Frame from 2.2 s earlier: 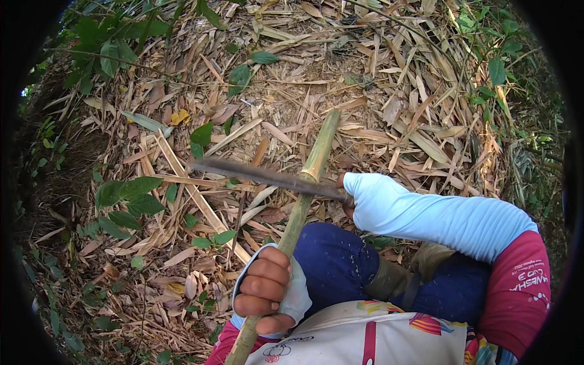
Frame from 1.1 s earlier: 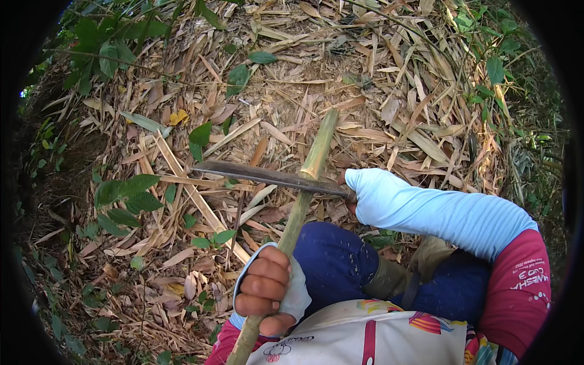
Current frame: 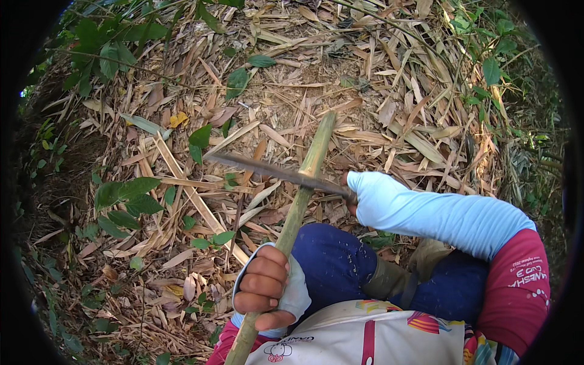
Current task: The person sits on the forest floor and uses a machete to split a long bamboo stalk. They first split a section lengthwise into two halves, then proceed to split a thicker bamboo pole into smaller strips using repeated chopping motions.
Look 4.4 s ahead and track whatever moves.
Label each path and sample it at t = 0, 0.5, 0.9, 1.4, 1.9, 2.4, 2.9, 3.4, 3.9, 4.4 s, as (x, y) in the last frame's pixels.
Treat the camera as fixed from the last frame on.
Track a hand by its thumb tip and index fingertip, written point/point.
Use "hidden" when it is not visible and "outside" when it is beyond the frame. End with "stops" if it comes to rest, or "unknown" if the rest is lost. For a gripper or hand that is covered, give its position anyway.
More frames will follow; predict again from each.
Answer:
machete: (283, 174) (281, 179) (282, 179) (282, 168) (275, 177) (280, 168) (278, 181) (292, 160) (297, 142) (264, 187)
split bamboo piece: (285, 246) (284, 247) (282, 246) (284, 245) (287, 245) (287, 245) (288, 246) (288, 247) (280, 245) (273, 247)
left hand: (265, 332)/(270, 301) (269, 332)/(271, 301) (267, 332)/(271, 301) (269, 331)/(272, 302) (279, 334)/(274, 302) (282, 336)/(275, 302) (282, 336)/(276, 302) (285, 335)/(277, 303) (253, 332)/(268, 300) (237, 326)/(256, 295)
right hand: (352, 208)/(346, 193) (356, 198)/(348, 185) (360, 193)/(355, 182) (351, 204)/(347, 189) (348, 203)/(343, 187) (350, 201)/(346, 187) (350, 203)/(347, 189) (358, 190)/(355, 176) (346, 195)/(349, 182) (339, 212)/(335, 197)

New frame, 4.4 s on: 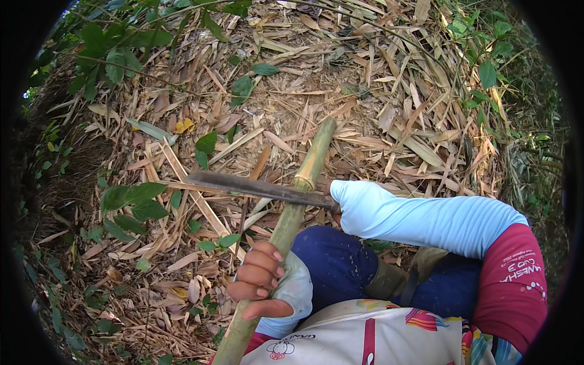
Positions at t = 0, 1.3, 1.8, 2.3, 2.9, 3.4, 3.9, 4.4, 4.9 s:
machete: (269, 191) (276, 184) (268, 198) (274, 188) (274, 191) (279, 180) (275, 190) (279, 179) (280, 181)
left hand: (243, 322)/(262, 292) (260, 331)/(261, 290) (266, 324)/(268, 282) (261, 317)/(267, 283) (268, 314)/(272, 285) (273, 313)/(274, 284) (270, 313)/(271, 285) (279, 315)/(277, 285) (281, 312)/(277, 286)
right hand: (341, 215)/(337, 200) (348, 209)/(342, 195) (345, 217)/(341, 207) (348, 207)/(344, 196) (354, 199)/(345, 187) stops

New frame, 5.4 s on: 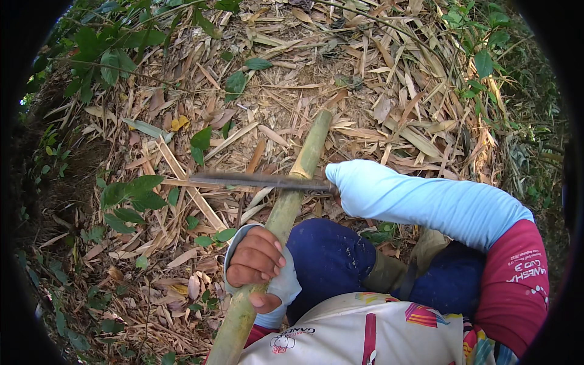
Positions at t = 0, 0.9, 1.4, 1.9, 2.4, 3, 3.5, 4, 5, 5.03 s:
machete: (267, 182) (273, 177) (276, 171) (267, 187) (276, 166) (271, 181) (270, 175) (275, 169) (274, 159) (274, 163)
left hand: (259, 304)/(266, 281) (250, 297)/(264, 277) (246, 298)/(264, 276) (238, 302)/(262, 275) (236, 305)/(261, 274) (234, 308)/(262, 278) (228, 307)/(258, 275) (226, 307)/(258, 275) (221, 302)/(256, 274) (221, 303)/(256, 274)

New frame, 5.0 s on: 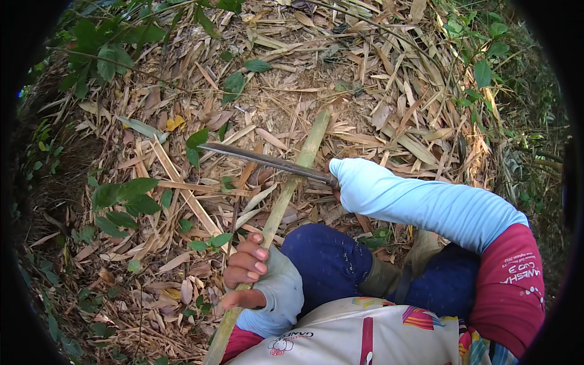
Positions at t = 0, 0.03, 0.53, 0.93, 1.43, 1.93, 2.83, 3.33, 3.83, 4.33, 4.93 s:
machete: (272, 162) (272, 166) (264, 177) (299, 129) (278, 144) (292, 122) (278, 80) (438, 73) (427, 45) (550, 142) hidden
split bamboo piece: (266, 240) (265, 240) (261, 240) (259, 240) (248, 229) (235, 232) (183, 48) (407, 2) outside outside outside
left hand: (221, 309)/(256, 280) (221, 309)/(256, 280) (213, 303)/(250, 276) (211, 298)/(247, 274) (223, 261)/(245, 245) (210, 246)/(238, 232) (132, 20)/(181, 33) outside (409, 108)/(403, 86) (279, 116)/(319, 90) (336, 248)/(329, 169)
right hand: (341, 195)/(337, 182) (341, 193)/(337, 181) (338, 200)/(336, 189) (350, 174)/(352, 162) (326, 189)/(333, 176) (331, 179)/(342, 163) (326, 147)/(336, 128) (423, 142)/(436, 124) (382, 167)/(412, 146) (446, 249)/(463, 251) (383, 220)/(421, 215)

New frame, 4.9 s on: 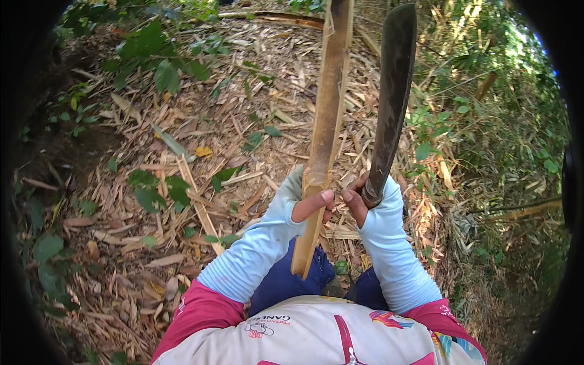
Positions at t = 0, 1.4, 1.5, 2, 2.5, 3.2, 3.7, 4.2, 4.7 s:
machete: (391, 109) (236, 252) (236, 254) (249, 256) (245, 260) (250, 264) (248, 262) (251, 272) (244, 254)
split bamboo piece: (328, 114) (275, 179) (278, 177) (300, 187) (304, 184) (299, 186) (306, 183) (303, 183) (297, 177)
left hand: (331, 192)/(328, 176) (285, 258)/(275, 213) (297, 269)/(269, 215) (325, 275)/(280, 215) (324, 279)/(306, 236) (328, 274)/(285, 223) (327, 279)/(304, 244) (316, 289)/(288, 223) (319, 264)/(301, 247)
right hand: (345, 191)/(358, 190) (325, 253)/(312, 234) (326, 253)/(312, 235) (335, 250)/(328, 236) (330, 248)/(320, 237) (333, 249)/(323, 240) (334, 253)/(327, 239) (332, 257)/(324, 244) (329, 249)/(319, 237)

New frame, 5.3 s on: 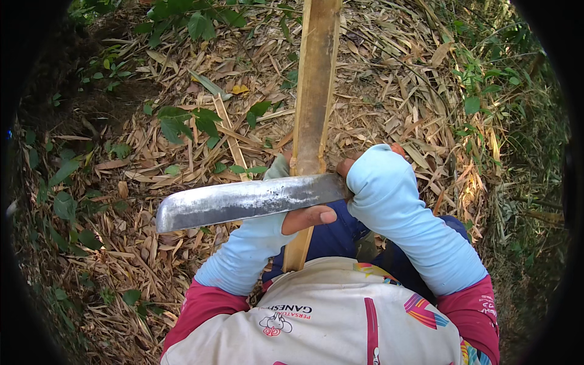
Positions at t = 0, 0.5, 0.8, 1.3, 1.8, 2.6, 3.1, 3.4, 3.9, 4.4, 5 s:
machete: (264, 198) (263, 205) (265, 205) (266, 199) (262, 201) (257, 215) (266, 197) (270, 195) (274, 182) (262, 217) (260, 232)
split bamboo piece: (314, 96) (312, 99) (308, 99) (307, 97) (307, 97) (310, 106) (260, 67) (269, 63) (303, 68) (277, 97) (271, 104)
left hand: (336, 227)/(320, 164) (331, 214)/(309, 163) (336, 213)/(310, 166) (336, 204)/(315, 177) (334, 218)/(313, 164) (325, 231)/(303, 158) (331, 223)/(310, 168) (337, 216)/(300, 154) (339, 200)/(310, 144) (324, 236)/(309, 178) (317, 240)/(298, 175)
right hand: (357, 195)/(350, 178) (353, 189)/(347, 180) (354, 192)/(350, 179) (351, 186)/(347, 173) (356, 196)/(348, 180) (350, 203)/(340, 186) (348, 199)/(341, 184) (351, 189)/(344, 181) (351, 182)/(345, 171) (347, 207)/(335, 189) (339, 207)/(340, 199)

